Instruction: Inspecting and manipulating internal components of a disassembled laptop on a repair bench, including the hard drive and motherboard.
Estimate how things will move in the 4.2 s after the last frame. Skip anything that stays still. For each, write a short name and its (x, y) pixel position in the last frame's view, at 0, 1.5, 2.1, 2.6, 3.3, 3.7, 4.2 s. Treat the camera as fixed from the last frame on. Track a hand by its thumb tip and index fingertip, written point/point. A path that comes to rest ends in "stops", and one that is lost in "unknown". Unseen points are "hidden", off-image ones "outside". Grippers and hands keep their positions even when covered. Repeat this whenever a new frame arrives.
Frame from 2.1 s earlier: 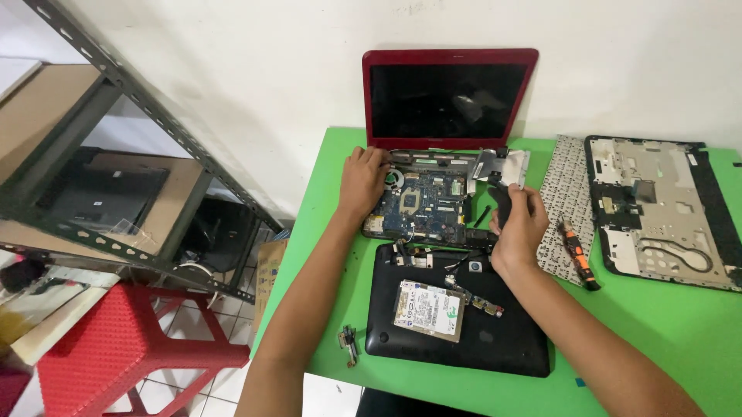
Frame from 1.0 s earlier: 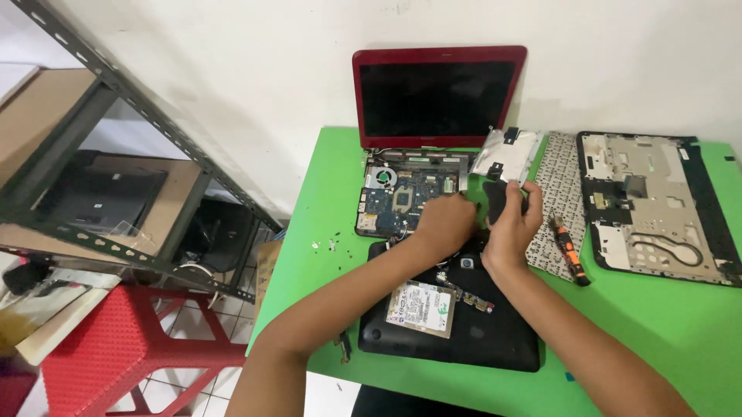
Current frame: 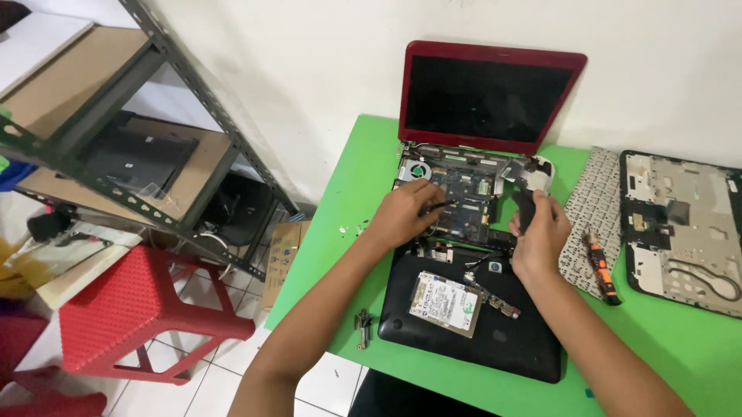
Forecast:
black plastic component: (525, 210) (477, 218) (495, 209) (486, 214) (494, 210) (493, 211) (504, 204)
thin black strip: (438, 206) (448, 209) (459, 210) (455, 211) (460, 209) (448, 202) (416, 177)
left hand: (440, 214)/(440, 203) (454, 216)/(453, 213) (452, 216)/(452, 201) (453, 215)/(457, 200) (454, 216)/(458, 202) (452, 206)/(455, 202) (421, 183)/(422, 176)
right hand: (535, 192)/(532, 204) (461, 212)/(464, 197) (482, 202)/(491, 189) (469, 208)/(479, 194) (477, 206)/(485, 193) (483, 206)/(485, 187) (497, 201)/(494, 184)

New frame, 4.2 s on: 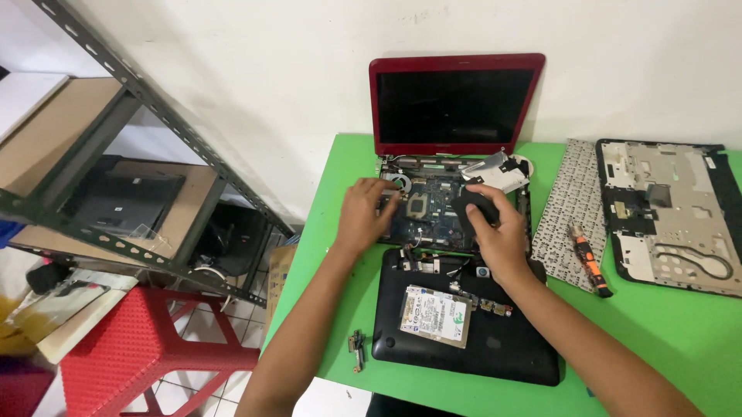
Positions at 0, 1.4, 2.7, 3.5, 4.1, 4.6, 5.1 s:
black plastic component: (479, 208) (472, 215) (472, 215) (463, 220) (460, 230) (453, 238) (456, 242)
left hand: (397, 196)/(398, 190) (390, 182)/(381, 162) (392, 180)/(390, 164) (415, 199)/(413, 193) (418, 230)/(416, 222) (428, 230)/(425, 229) (427, 232)/(430, 229)
right hand: (472, 207)/(466, 190) (464, 211)/(458, 195) (464, 212)/(458, 196) (448, 224)/(446, 204) (454, 236)/(446, 226) (455, 239)/(437, 220) (436, 231)/(433, 223)

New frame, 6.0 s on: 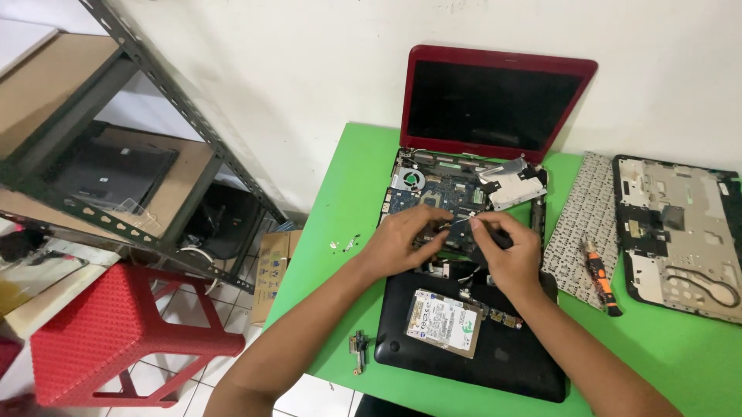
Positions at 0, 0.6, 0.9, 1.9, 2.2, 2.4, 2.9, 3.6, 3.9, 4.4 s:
black plastic component: (494, 236) (473, 244) (472, 247) (475, 246) (475, 247) (476, 246) (477, 244) (479, 245) (485, 241) (485, 238)
left hand: (446, 233)/(451, 218) (447, 232)/(450, 215) (449, 242)/(452, 224) (448, 236)/(452, 228) (444, 233)/(446, 232) (444, 231)/(444, 234) (445, 227)/(447, 217) (443, 229)/(446, 220) (448, 233)/(450, 218) (449, 233)/(453, 216)
right hand: (472, 223)/(472, 221) (456, 237)/(455, 220) (458, 240)/(455, 230) (456, 233)/(458, 223) (456, 236)/(457, 226) (458, 234)/(457, 226) (459, 232)/(457, 223) (458, 231)/(458, 224) (465, 228)/(464, 222) (464, 227)/(463, 222)

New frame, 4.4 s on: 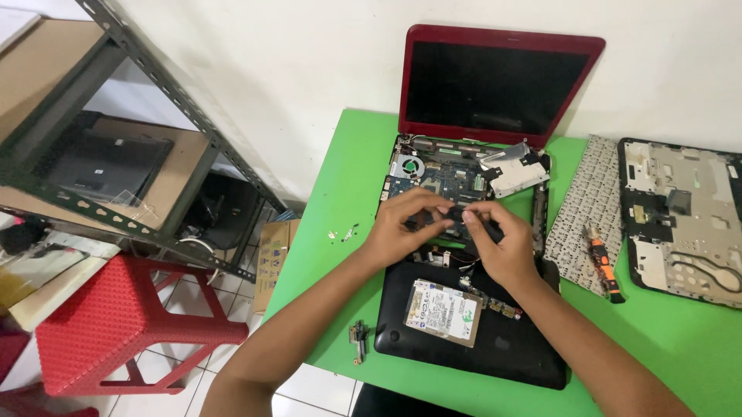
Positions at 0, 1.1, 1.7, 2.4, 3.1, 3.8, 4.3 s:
left hand: (449, 222)/(453, 205) (444, 214)/(446, 204) (461, 204)/(465, 187) (458, 211)/(457, 206) (458, 209)/(467, 201) (455, 214)/(459, 203) (454, 214)/(461, 204)

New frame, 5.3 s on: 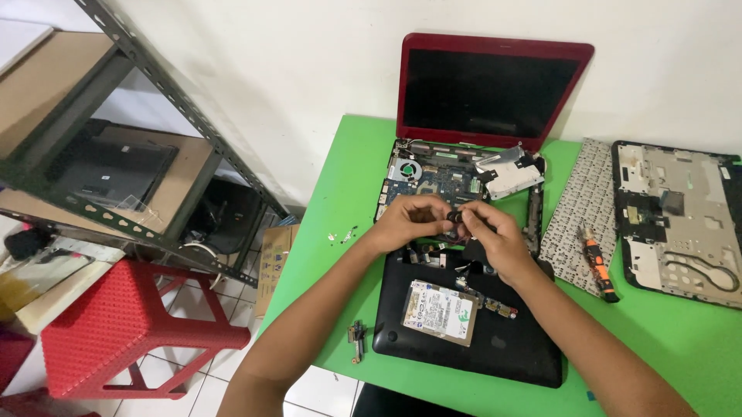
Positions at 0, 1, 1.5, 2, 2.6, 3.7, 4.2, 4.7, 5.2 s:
left hand: (451, 229)/(453, 219) (453, 215)/(450, 205) (456, 221)/(454, 209) (455, 220)/(452, 215) (448, 211)/(444, 206) (385, 161)/(378, 153) (383, 160)/(377, 153) (385, 174)/(380, 170) (378, 171)/(374, 173)
right hand: (465, 211)/(457, 210) (468, 207)/(462, 206) (472, 202)/(468, 202) stops

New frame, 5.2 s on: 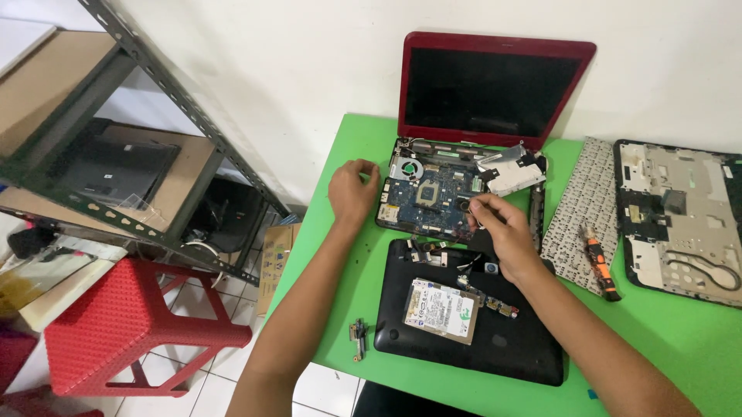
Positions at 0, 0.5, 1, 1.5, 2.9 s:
left hand: (378, 169)/(375, 172) (367, 163)/(372, 162) (455, 217)/(454, 205) (451, 228)/(453, 214) (446, 224)/(449, 221)
right hand: (473, 200)/(467, 208) (473, 200)/(467, 206) (466, 206)/(461, 204) (461, 211)/(452, 213) (458, 214)/(453, 215)

